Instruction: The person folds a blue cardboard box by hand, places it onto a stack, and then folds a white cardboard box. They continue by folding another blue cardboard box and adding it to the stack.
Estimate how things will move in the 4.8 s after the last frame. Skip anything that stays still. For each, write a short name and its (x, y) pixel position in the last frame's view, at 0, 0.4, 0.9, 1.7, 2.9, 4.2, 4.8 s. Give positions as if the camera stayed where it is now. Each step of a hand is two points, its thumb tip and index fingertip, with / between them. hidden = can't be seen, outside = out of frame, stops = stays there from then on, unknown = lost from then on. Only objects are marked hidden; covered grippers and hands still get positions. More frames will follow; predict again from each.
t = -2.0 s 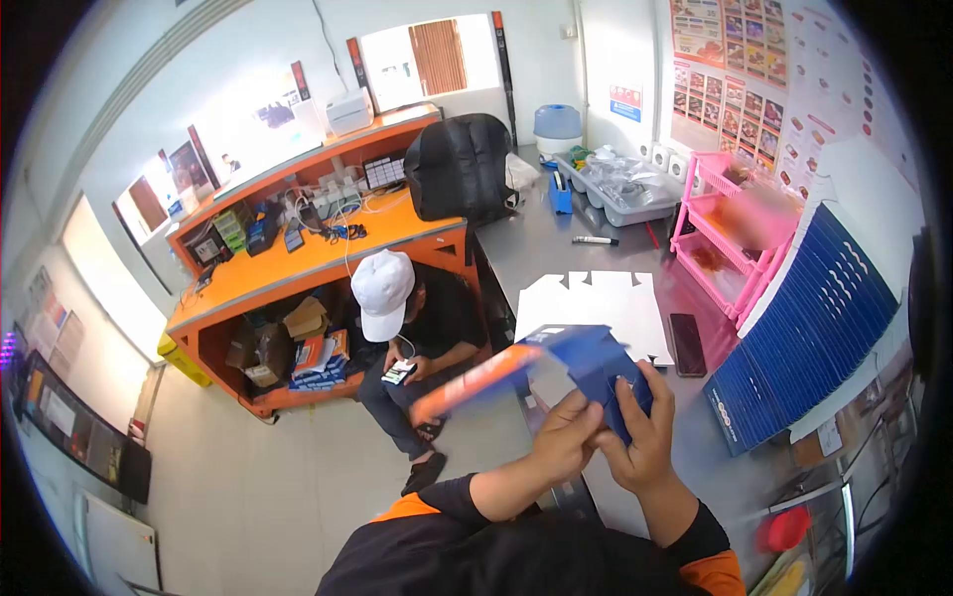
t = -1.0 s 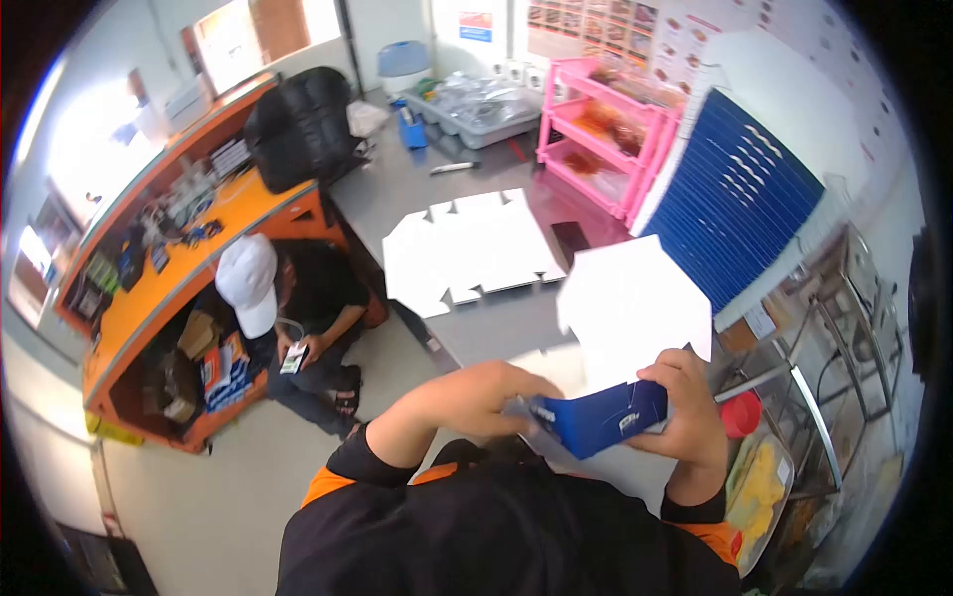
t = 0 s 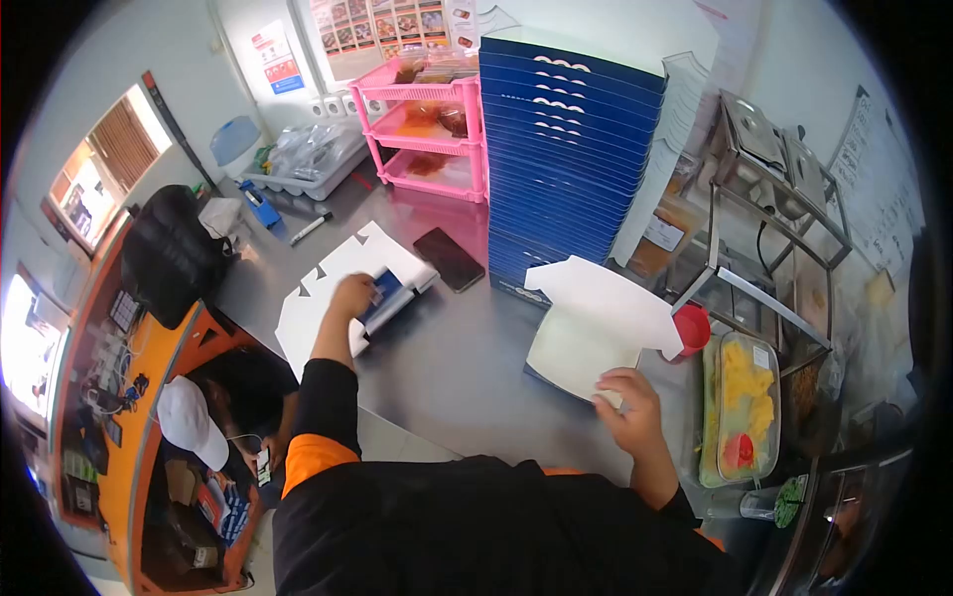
blue cardboard box with white inside: (593, 334) (620, 342) stops
blue cardboard box with white inside: (354, 295) (378, 279) (366, 345) (511, 500) (351, 425) (488, 476) (529, 444)
left hand: (370, 292)/(370, 284) (358, 290)/(375, 270) (375, 372)/(362, 323) (517, 504)/(535, 481) (344, 417)/(322, 372) (472, 490)/(508, 465) (504, 448)/(542, 430)
right hand: (600, 399)/(604, 385) (462, 428)/(463, 409) (441, 435)/(457, 422) (498, 456)/(469, 428) (447, 438)/(414, 413) (498, 478)/(471, 464) (573, 475)/(539, 421)

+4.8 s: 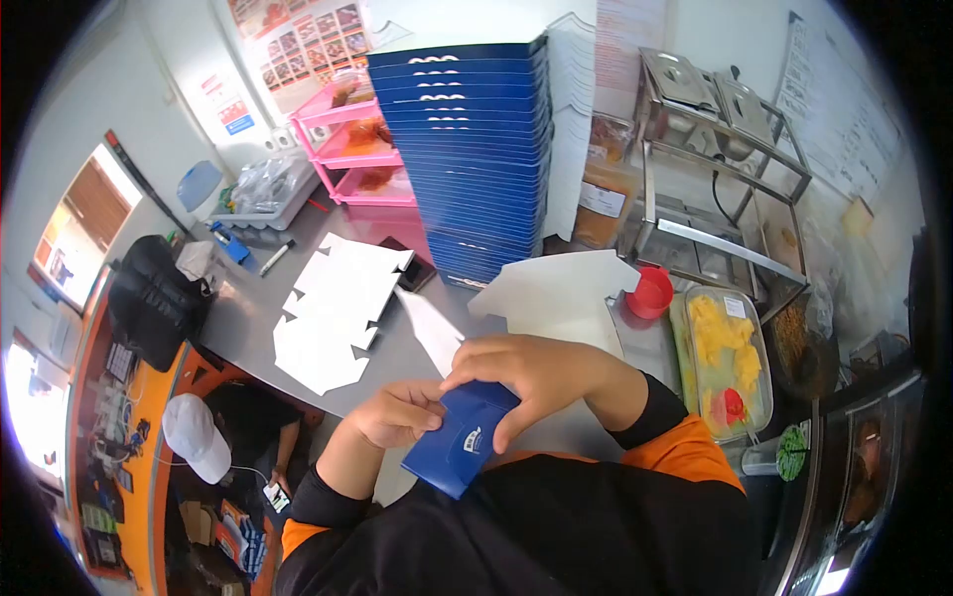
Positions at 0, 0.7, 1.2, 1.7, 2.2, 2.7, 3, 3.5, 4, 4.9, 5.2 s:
blue cardboard box with white inside: (454, 417) (523, 307) (547, 287) (530, 287) stops
blue cardboard box with white inside: (340, 310) (340, 310) (340, 310) (340, 310) (335, 299) (291, 288) (315, 312) (314, 373) (441, 429) (458, 430) (326, 326)
left hand: (435, 424)/(473, 404) (453, 380)/(466, 350) (535, 365)/(551, 350) (392, 299)/(375, 287) (346, 273)/(348, 266) (287, 293)/(285, 285) (266, 360)/(277, 338) (299, 383)/(308, 358) (449, 435)/(441, 382) (378, 408)/(442, 399) (225, 464)/(268, 389)
right hand: (497, 443)/(452, 391) (561, 378)/(559, 293) (656, 325)/(658, 282) (641, 318)/(641, 291) (585, 318)/(579, 291) (362, 383)/(353, 367) (357, 425)/(344, 406) (360, 424)/(364, 416) (380, 354)/(363, 332) (429, 359)/(404, 349) (438, 197)/(430, 192)

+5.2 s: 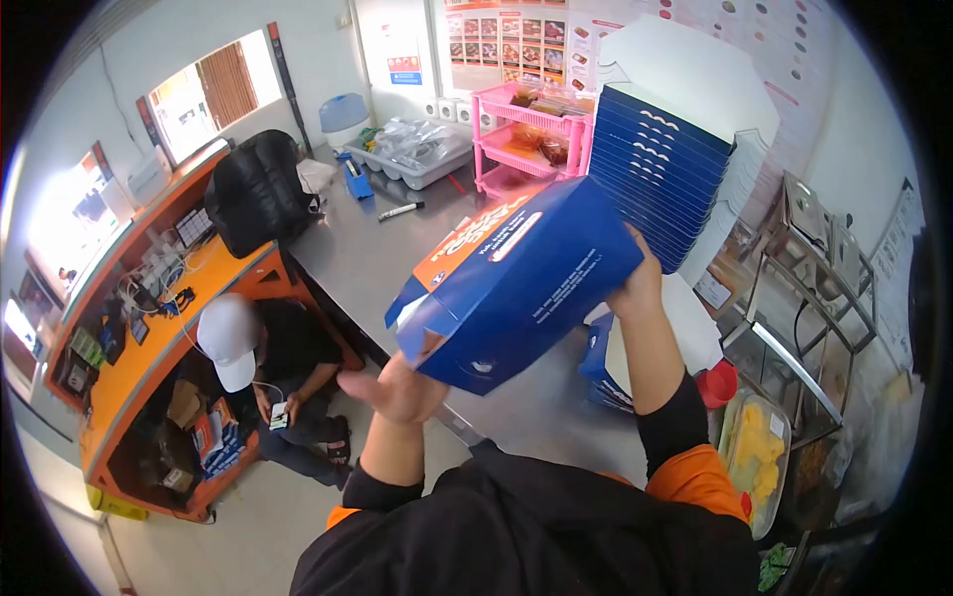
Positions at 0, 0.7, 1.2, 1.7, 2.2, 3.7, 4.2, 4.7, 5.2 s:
blue cardboard box with white inside: (514, 283) (457, 344) (446, 345) (522, 470) (625, 316) (665, 348) (671, 333) stops
blue cardboard box with white inside: (493, 280) (493, 280) (493, 280) (493, 280) (493, 280) (488, 279) (526, 246) (461, 283) (488, 372)
left hand: (351, 360)/(446, 310) (455, 334)/(445, 297) (488, 372)/(504, 346) (509, 459)/(557, 437) (613, 395)/(638, 380) (512, 266)/(510, 271) (495, 256)/(501, 228) (457, 283)/(472, 266) (508, 393)/(522, 368)
right hand: (622, 228)/(615, 220) (518, 385)/(516, 341) (524, 416)/(514, 345) (533, 450)/(512, 425) (701, 390)/(737, 343) (736, 352)/(741, 348) (514, 348)/(524, 283) (495, 349)/(506, 332) (551, 352)/(561, 300)

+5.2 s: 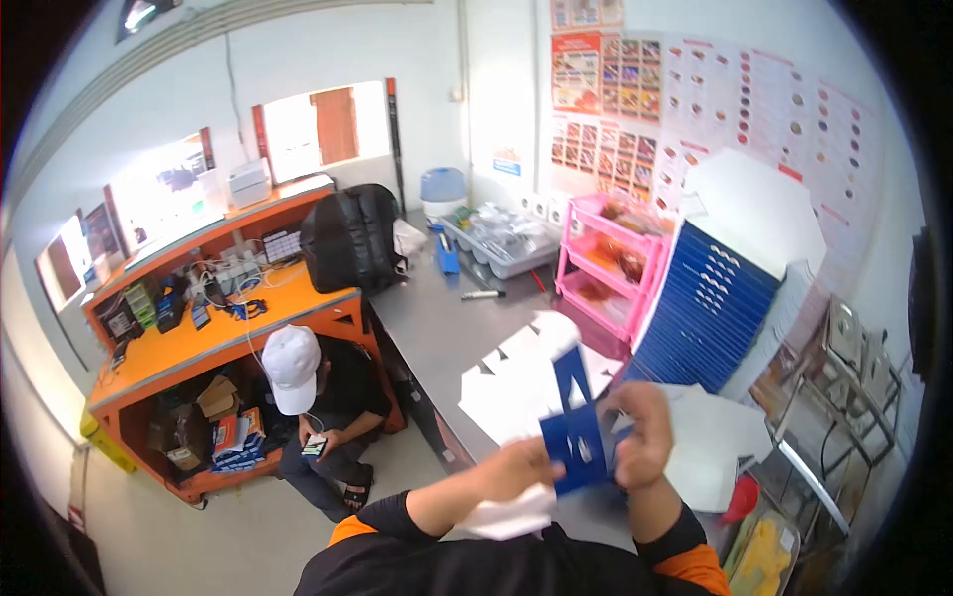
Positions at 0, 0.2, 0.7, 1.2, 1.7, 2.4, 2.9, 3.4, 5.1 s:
blue cardboard box with white inside: (558, 447) (566, 524) (554, 542) (524, 376) (516, 387) (523, 430) (528, 528) (543, 419) (712, 431)
blue cardboard box with white inside: (514, 380) (514, 380) (514, 380) (514, 380) (514, 380) (514, 380) (514, 380) (514, 380) (546, 382)
left hand: (560, 472)/(575, 454) (573, 532)/(580, 531) (569, 543)/(585, 529) (430, 468)/(491, 421) (468, 386)/(474, 372) (546, 449)/(555, 424) (530, 523)/(568, 511) (532, 477)/(553, 455) (568, 395)/(567, 384)
right hand: (606, 442)/(622, 402) (591, 489)/(574, 467) (585, 517)/(559, 513) (650, 321)/(635, 313) (543, 470)/(523, 453) (581, 457)/(574, 400) (552, 500)/(536, 480) (600, 476)/(622, 419) (746, 509)/(747, 504)

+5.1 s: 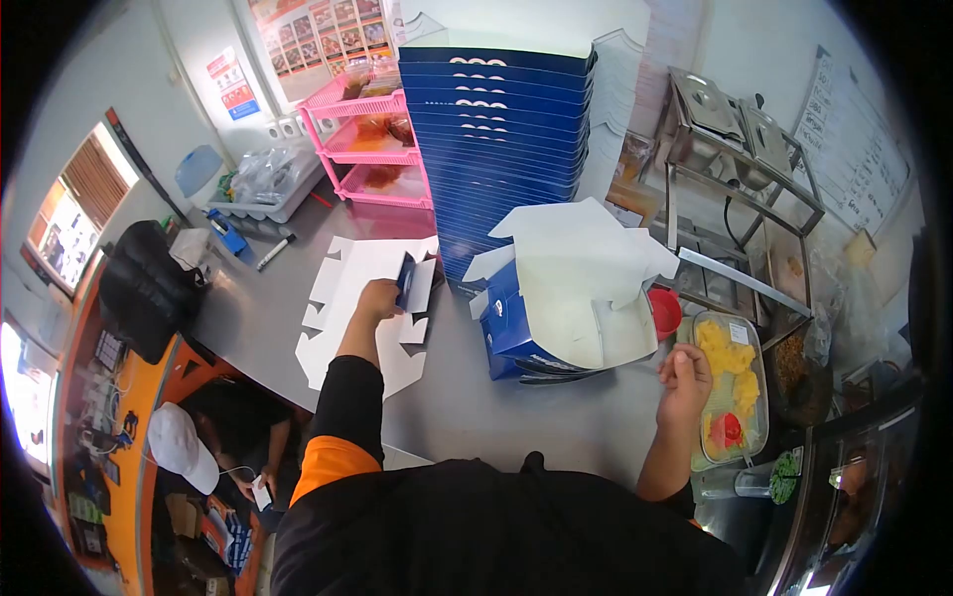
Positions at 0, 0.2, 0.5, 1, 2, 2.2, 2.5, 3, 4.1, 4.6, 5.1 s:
blue cardboard box with white inside: (369, 310) (346, 305) (338, 337) (274, 431) (441, 529) (403, 454) (316, 356) (289, 427) (387, 492) (422, 524) (432, 376)
left hand: (402, 306)/(396, 293) (338, 271)/(342, 278) (312, 364)/(317, 338) (255, 432)/(250, 405) (441, 527)/(461, 494) (292, 458)/(359, 430) (248, 483)/(261, 428) (252, 447)/(242, 418) (362, 515)/(376, 495) (390, 551)/(421, 516) (468, 515)/(471, 488)
right hand: (677, 356)/(674, 347) (597, 394)/(595, 373) (392, 436)/(368, 366) (335, 480)/(333, 473) (428, 507)/(402, 508) (400, 375)/(373, 366) (418, 247)/(403, 230) (349, 485)/(306, 473) (346, 469)/(319, 445) (421, 536)/(365, 508) (508, 429)/(505, 360)

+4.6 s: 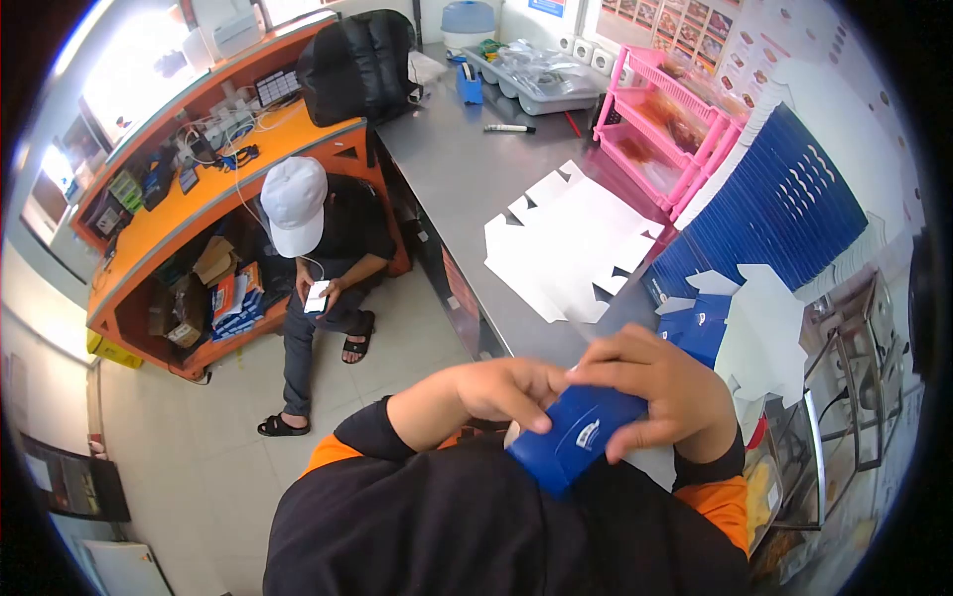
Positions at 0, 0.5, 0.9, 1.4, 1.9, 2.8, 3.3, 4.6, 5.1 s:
blue cardboard box with white inside: (573, 432) (647, 324) (805, 430) (772, 379) (775, 363) stops
blue cardboard box with white inside: (570, 241) (570, 241) (570, 241) (597, 237) (615, 189) (475, 247) (629, 417) (575, 227) (474, 310)
left hand: (544, 438)/(582, 424) (628, 450)/(647, 427) (638, 279)/(628, 247) (599, 258)/(603, 242) (581, 192)/(579, 164) (462, 272)/(489, 240) (582, 431)/(613, 406) (467, 240)/(468, 195) (544, 303)/(552, 263)
right hand: (602, 440)/(584, 379) (686, 404)/(695, 357) (801, 493)/(805, 475) (805, 422)/(799, 416) (780, 391)/(807, 350) (549, 342)/(564, 335) (612, 349)/(598, 324) (560, 350)/(549, 328) (551, 332)/(594, 255)

